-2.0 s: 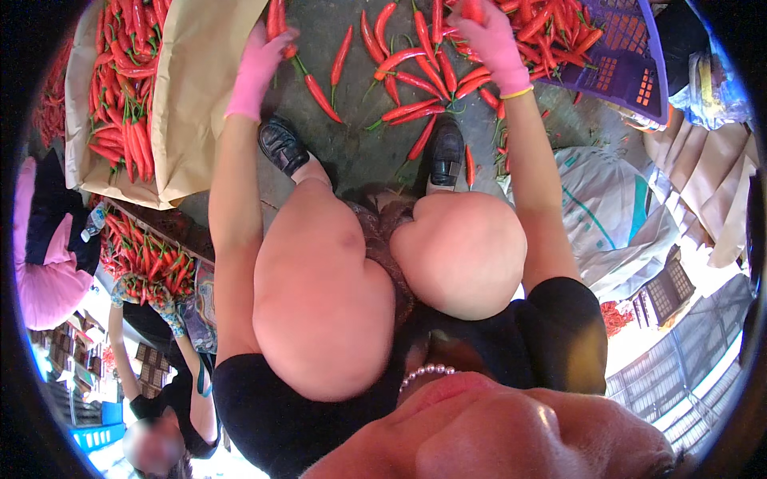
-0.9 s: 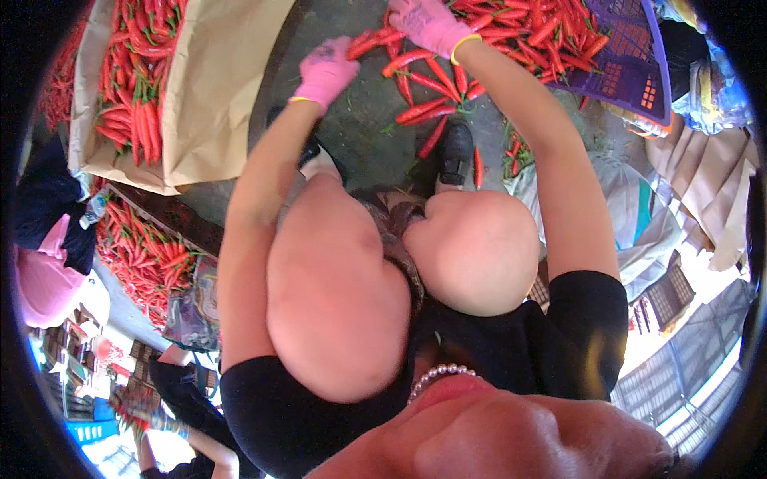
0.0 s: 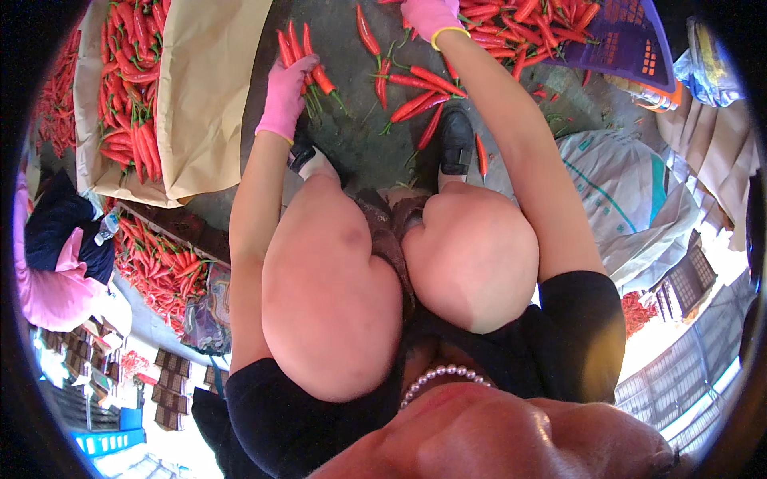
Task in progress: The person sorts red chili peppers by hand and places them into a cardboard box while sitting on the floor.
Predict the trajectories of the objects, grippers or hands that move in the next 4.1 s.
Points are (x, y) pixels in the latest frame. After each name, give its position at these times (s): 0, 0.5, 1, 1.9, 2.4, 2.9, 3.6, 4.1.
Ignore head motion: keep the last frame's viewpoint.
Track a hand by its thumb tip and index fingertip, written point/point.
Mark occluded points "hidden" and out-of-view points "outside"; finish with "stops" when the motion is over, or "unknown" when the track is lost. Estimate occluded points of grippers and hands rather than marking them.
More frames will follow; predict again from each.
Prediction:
bunch of red chili peppers: (300, 60) (342, 31) (354, 40) (446, 106) (430, 130) (426, 133) (378, 102) (406, 126)
left hand: (314, 55)/(310, 49) (348, 27)/(335, 4) (334, 51)/(340, 28) (482, 90)/(479, 33) (426, 133)/(417, 114) (428, 138)/(416, 120) (377, 103)/(360, 77) (420, 113)/(406, 72)
right hand: outside (449, 21)/(441, 5) (493, 126)/(501, 110) (535, 138)/(540, 118) (437, 137)/(436, 115) (442, 146)/(428, 121) (380, 111)/(375, 91) (411, 117)/(405, 102)

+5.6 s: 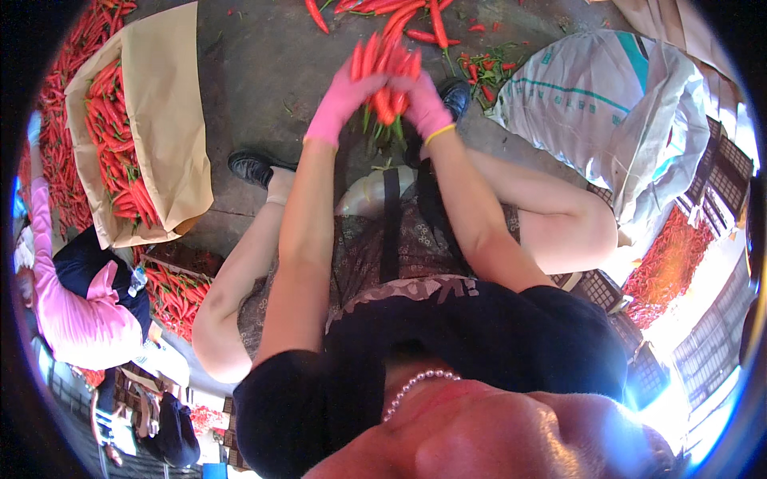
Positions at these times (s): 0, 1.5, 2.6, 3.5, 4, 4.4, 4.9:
bunch of red chili peppers: (385, 78) (426, 56) (341, 65) (351, 139) (326, 117) (99, 98) (96, 103)
left hand: (383, 74)/(376, 51) (436, 52)/(431, 33) (325, 63)/(335, 51) (334, 128)/(360, 134) (314, 107)/(336, 105) (84, 102)/(103, 79) (92, 102)/(92, 90)
right hand: (390, 80)/(386, 59) (430, 57)/(425, 42) (338, 59)/(345, 25) (345, 122)/(343, 139) (325, 98)/(325, 108) (91, 89)/(91, 78) (84, 103)/(85, 92)

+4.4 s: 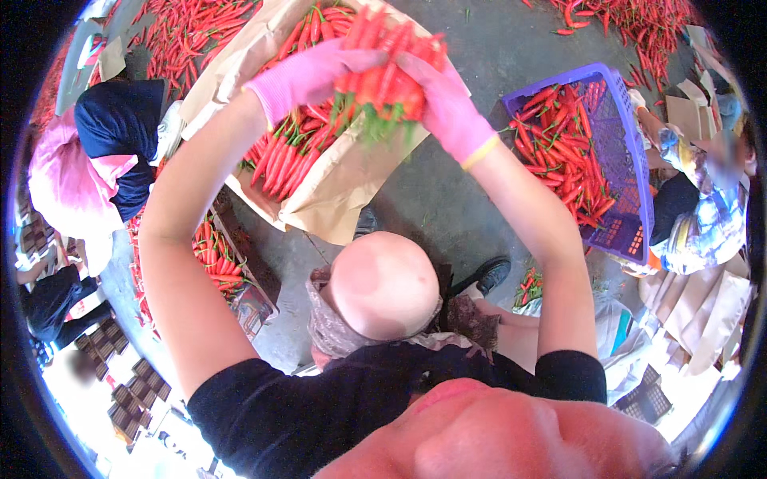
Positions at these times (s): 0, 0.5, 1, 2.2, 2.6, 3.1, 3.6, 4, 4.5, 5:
bunch of red chili peppers: (386, 69) (328, 27) (340, 35) (331, 47) (327, 45) (327, 44) (334, 46) (338, 39) (338, 37) (349, 39)
left hand: (385, 55)/(397, 57) (323, 20)/(325, 6) (350, 53)/(340, 7) (256, 55)/(245, 46) (259, 55)/(251, 46) (267, 55)/(257, 46) (290, 52)/(279, 42) (291, 51)/(281, 42) (287, 49)/(283, 39) (314, 30)/(304, 28)
right hand: (398, 58)/(396, 39) (326, 13)/(333, 5) (373, 37)/(371, 30) (315, 29)/(298, 27) (307, 15)/(301, 20) (302, 10)/(294, 10) (312, 10)/(313, 10) (310, 7)/outside outside (488, 107)/(478, 94)

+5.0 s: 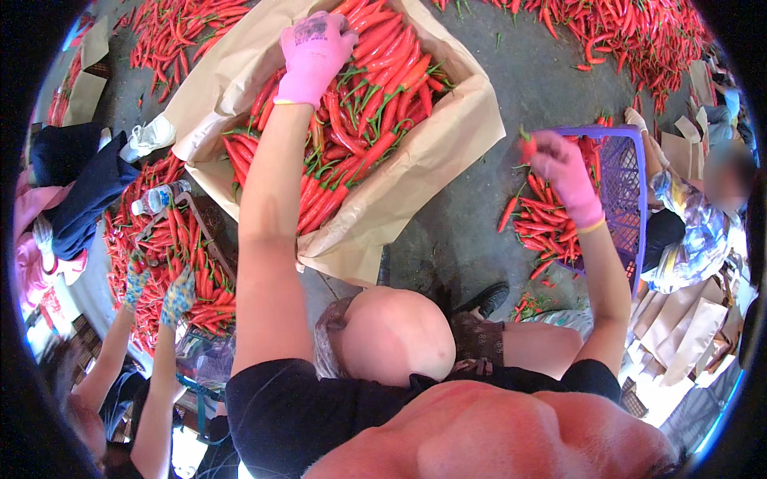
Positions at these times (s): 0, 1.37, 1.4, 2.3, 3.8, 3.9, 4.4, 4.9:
bunch of red chili peppers: (383, 50) (366, 59) stops
red chili pepper: (527, 148) (584, 357) (594, 369) hidden hidden hidden hidden hidden
bunch of red chili peppers: hidden hidden hidden hidden (421, 183) (425, 197) (425, 219) (416, 202)
left hand: (352, 36)/(337, 31) (432, 233)/(445, 223) (434, 231)/(446, 221) (501, 192)/(508, 187) (422, 199)/(424, 191) (423, 209)/(427, 200) (421, 227)/(422, 211) (421, 219)/(423, 182)
right hand: (533, 157)/(524, 141) (572, 362)/(578, 357) (586, 375)/(593, 370) (550, 219)/(571, 212) (516, 246)/(520, 236) (517, 253)/(520, 243) (616, 365)/(635, 364) (496, 161)/(498, 156)

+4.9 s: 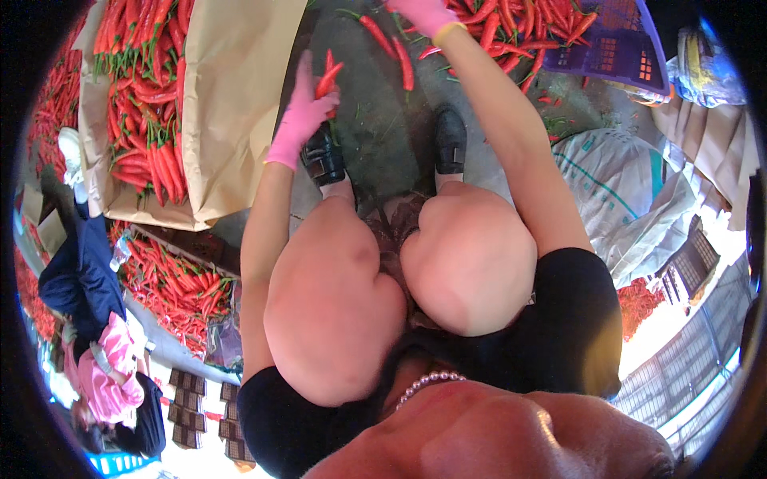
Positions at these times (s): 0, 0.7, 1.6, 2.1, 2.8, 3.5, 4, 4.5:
bunch of red chili peppers: (327, 79) (327, 42) (382, 37) (401, 13) (340, 53) (278, 45) (290, 37) (433, 64)
left hand: (341, 93)/(326, 54) (339, 56)/(336, 41) (369, 45)/(369, 19) (396, 25)/(393, 2) (333, 64)/(335, 43) (288, 58)/(267, 49) (308, 43)/(299, 32) (438, 65)/(430, 48)
right hand: outside outside (390, 83)/(389, 76) (373, 109)/(370, 96) (490, 96)/(497, 77) (474, 99)/(481, 74) (377, 20)/(375, 7) (446, 71)/(442, 59)

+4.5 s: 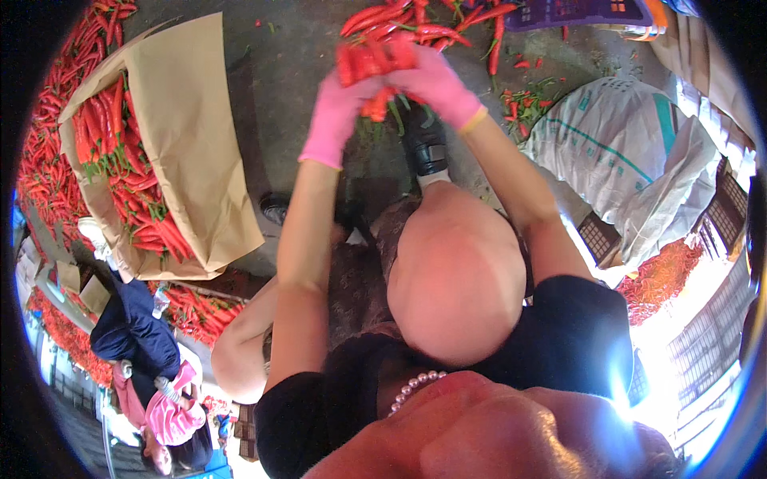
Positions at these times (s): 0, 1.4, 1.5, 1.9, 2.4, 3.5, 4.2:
bunch of red chili peppers: (374, 72) (374, 82) (373, 81) (402, 57) (345, 75) (380, 74) (320, 92)
left hand: (377, 73)/(369, 55) (377, 78)/(383, 68) (379, 81)/(382, 72) (401, 59)/(387, 40) (341, 72)/(348, 59) (377, 75)/(380, 60) (316, 97)/(315, 77)
right hand: (389, 75)/(383, 62) (380, 80)/(382, 55) (382, 80)/(379, 51) (406, 65)/(396, 48) (345, 69)/(347, 46) (378, 56)/(384, 31) (327, 85)/(320, 52)

